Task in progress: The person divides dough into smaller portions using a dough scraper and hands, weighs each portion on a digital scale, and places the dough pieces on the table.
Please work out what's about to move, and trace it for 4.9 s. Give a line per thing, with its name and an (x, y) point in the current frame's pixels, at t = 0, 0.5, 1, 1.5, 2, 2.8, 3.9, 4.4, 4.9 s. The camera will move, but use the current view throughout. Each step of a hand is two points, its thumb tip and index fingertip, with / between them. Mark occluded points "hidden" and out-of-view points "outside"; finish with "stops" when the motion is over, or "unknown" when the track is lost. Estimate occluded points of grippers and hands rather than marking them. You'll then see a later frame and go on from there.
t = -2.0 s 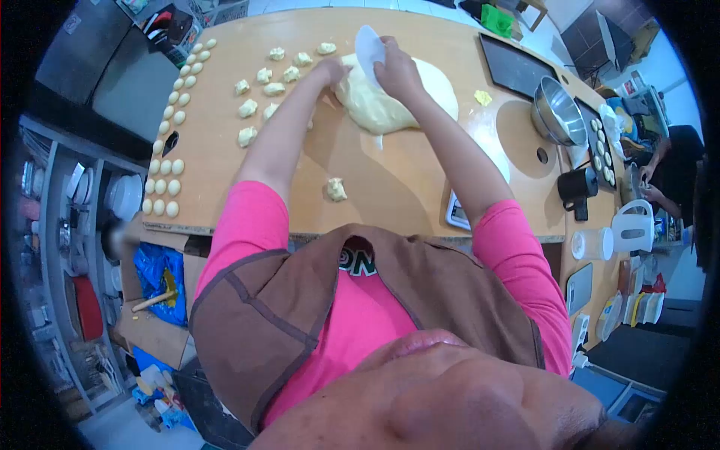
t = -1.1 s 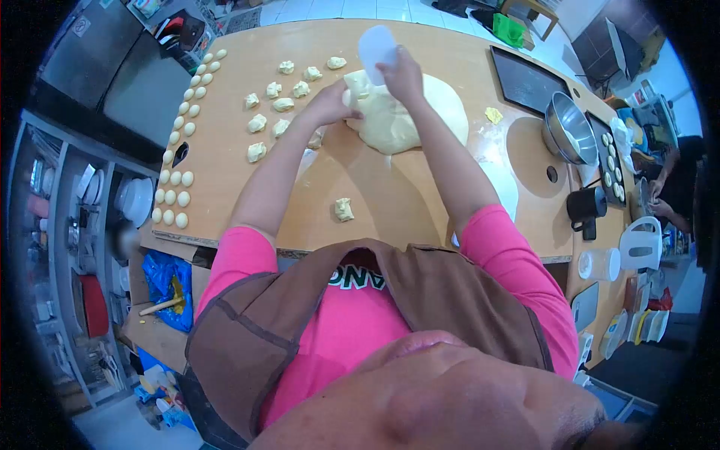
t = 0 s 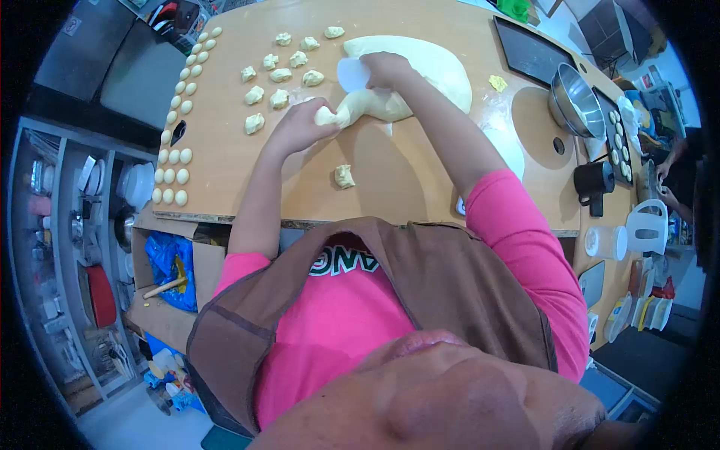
white plastic dough scraper: (352, 74) (380, 77) (373, 120) (395, 100) (414, 120) (514, 156) (551, 179) (441, 150) (413, 135)
long strip of dough: (358, 106) (340, 130) (329, 142) (334, 143) (342, 146) (342, 146) (342, 146) (345, 144) (327, 145)
small dough piece: (344, 177) (344, 177) (344, 177) (344, 177) (348, 179) (434, 154) (507, 161) stops
left hand: (335, 128)/(329, 115) (289, 163)/(284, 151) (261, 164)/(255, 153) (268, 174)/(262, 151) (355, 187)/(353, 167) (434, 167)/(446, 139) (438, 157)/(448, 134) (417, 161)/(420, 141) (408, 157)/(408, 150)
right hand: (369, 82)/(360, 62) (394, 83)/(394, 68) (398, 119)/(383, 107) (419, 104)/(412, 89) (430, 140)/(434, 120) (505, 164)/(520, 163) (543, 187)/(572, 177) (443, 171)/(461, 134) (420, 145)/(421, 108)

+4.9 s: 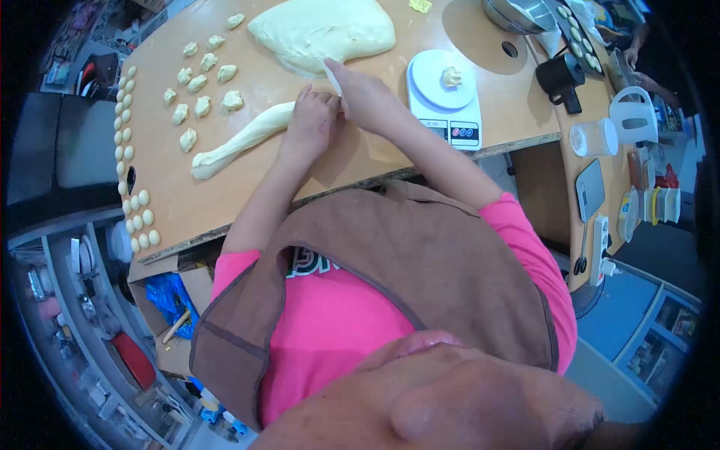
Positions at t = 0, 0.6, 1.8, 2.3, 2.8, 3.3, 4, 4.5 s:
white plastic dough scraper: (334, 85) (379, 80) (529, 85) (491, 69) (466, 74) (532, 79) (497, 90) (484, 87)
small dough piece: (451, 78) (451, 78) (451, 78) (451, 78) (451, 78) (451, 78) (451, 78) (432, 63)
left hand: (340, 110)/(338, 103) (349, 114)/(343, 78) (384, 78)/(385, 44) (385, 112)/(390, 78) (449, 133)/(452, 87) (389, 113)/(385, 88) (421, 98)/(425, 54) (429, 50)/(428, 33)
right hand: (346, 93)/(333, 56) (387, 83)/(389, 49) (529, 88)/(555, 81) (495, 77)/(515, 57) (475, 84)/(479, 55) (529, 85)/(554, 77) (500, 92)/(518, 71) (490, 90)/(505, 66)

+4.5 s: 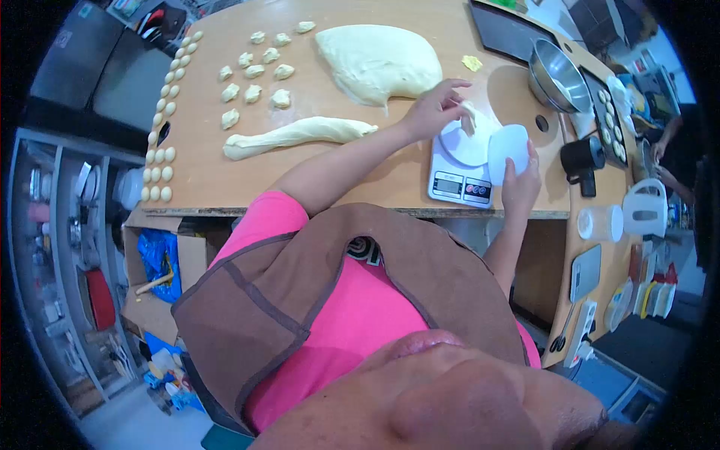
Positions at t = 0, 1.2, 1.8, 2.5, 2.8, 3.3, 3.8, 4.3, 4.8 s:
white plastic dough scraper: (507, 153) (365, 125) (360, 123) (391, 136) (509, 121) (550, 164) (522, 150) (492, 128) (471, 124)
long strip of dough: (297, 133) (279, 137) (285, 135) (302, 139) (332, 132) stops
small dough piece: (467, 119) (251, 121) stops
small dough piece: hidden hidden hidden (380, 149) (432, 99) (483, 135) (483, 135) (471, 137) (475, 135)
left hand: (466, 107)/(470, 91) (357, 144)/(359, 123) (353, 147)/(347, 122) (369, 148)/(376, 131) (426, 103)/(428, 76) (466, 144)/(489, 123) (464, 120)/(469, 108) (464, 186)/(477, 142) (465, 176)/(473, 141)
right hand: (512, 157)/(531, 138) (372, 137)/(379, 100) (368, 133)/(370, 96) (400, 139)/(389, 105) (506, 132)/(536, 111) (550, 167)/(575, 161) (521, 159)/(545, 145) (501, 139)/(509, 115) (484, 140)/(483, 119)

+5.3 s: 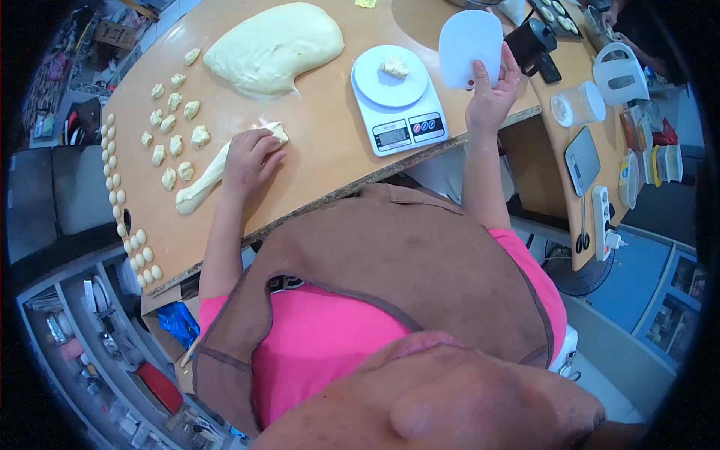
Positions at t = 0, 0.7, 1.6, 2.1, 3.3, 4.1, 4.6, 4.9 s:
white plastic dough scraper: (470, 49) (398, 52) (409, 42) (445, 48) (472, 41) (431, 59) (443, 58) (460, 59)
small dough piece: (394, 69) (384, 72) (347, 99) (391, 69) (384, 71) (392, 72) (389, 72) (385, 77)
left hand: (280, 149)/(275, 141) (387, 108)/(390, 73) (343, 119)/(340, 88) (382, 66)/(379, 47) (275, 139)/(271, 120) (388, 77)/(389, 59) (387, 83)/(393, 67) (310, 102)/(308, 84)
right hand: (476, 56)/(500, 42) (411, 58)/(410, 26) (426, 51)/(445, 25) (454, 57)/(475, 34) (479, 50)/(504, 35) (439, 64)/(449, 35) (451, 63)/(464, 37) (467, 64)/(484, 42)

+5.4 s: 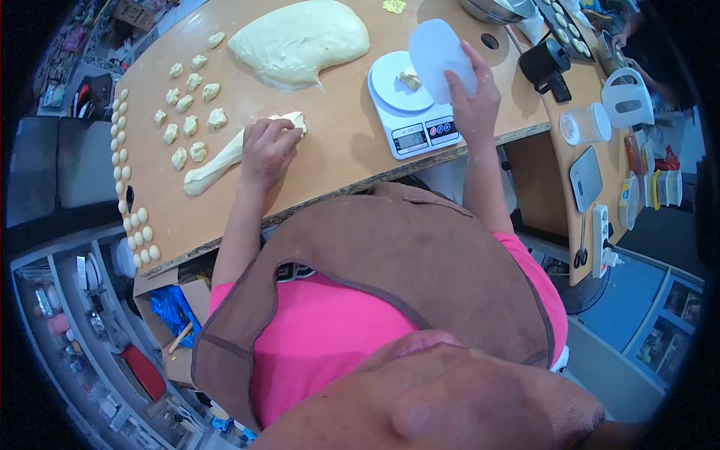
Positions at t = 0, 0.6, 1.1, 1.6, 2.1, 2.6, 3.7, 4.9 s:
white plastic dough scraper: (440, 60) (442, 72) (443, 75) (388, 67) (276, 118) (288, 133) (488, 52) (403, 58)
long strip of dough: (232, 152) (232, 152) (232, 152) (232, 152) (215, 166) (214, 167) (233, 155) (233, 155)
small dough piece: (409, 80) (417, 68) (209, 59) (215, 68) stops
small dough piece: hidden hidden hidden hidden hidden hidden (406, 68) (399, 81)
left hand: (296, 142)/(299, 128) (419, 80)/(417, 64) (215, 53)/(211, 47) (275, 128)/(270, 86) (286, 136)/(276, 132) (284, 141)/(269, 121) (406, 79)/(405, 44) (402, 88)/(399, 76)
right hand: (450, 68)/(465, 41) (449, 77)/(455, 47) (451, 76)/(458, 46) (389, 79)/(405, 57) (292, 137)/(276, 93) (299, 138)/(286, 99) (492, 57)/(517, 39) (419, 63)/(408, 35)

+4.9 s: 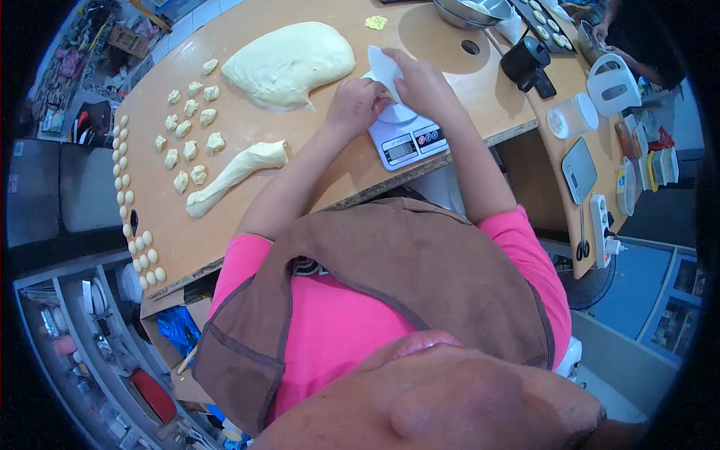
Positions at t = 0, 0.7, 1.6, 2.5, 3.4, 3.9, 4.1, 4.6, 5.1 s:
white plastic dough scraper: (385, 72) (459, 56) (398, 79) (471, 59) (424, 81) (423, 80) (424, 80) (448, 76) (475, 79)
small dough piece: (382, 94) (393, 88) (387, 98) (394, 87) (399, 79) (231, 116) stops
left hand: (387, 101)/(383, 90) (316, 95)/(293, 65) (404, 142)/(399, 97) (299, 148)/(292, 137) (399, 90)/(396, 76) (233, 109)/(227, 106) (224, 107)/(220, 106) (217, 68)/(184, 64) (373, 27)/outside
right hand: (400, 75)/(388, 49) (460, 63)/(485, 47) (416, 82)/(403, 56) (472, 69)/(498, 51) (434, 86)/(437, 54) (432, 85)/(433, 52) (434, 85)/(434, 53) (456, 81)/(465, 52) (481, 89)/(495, 63)

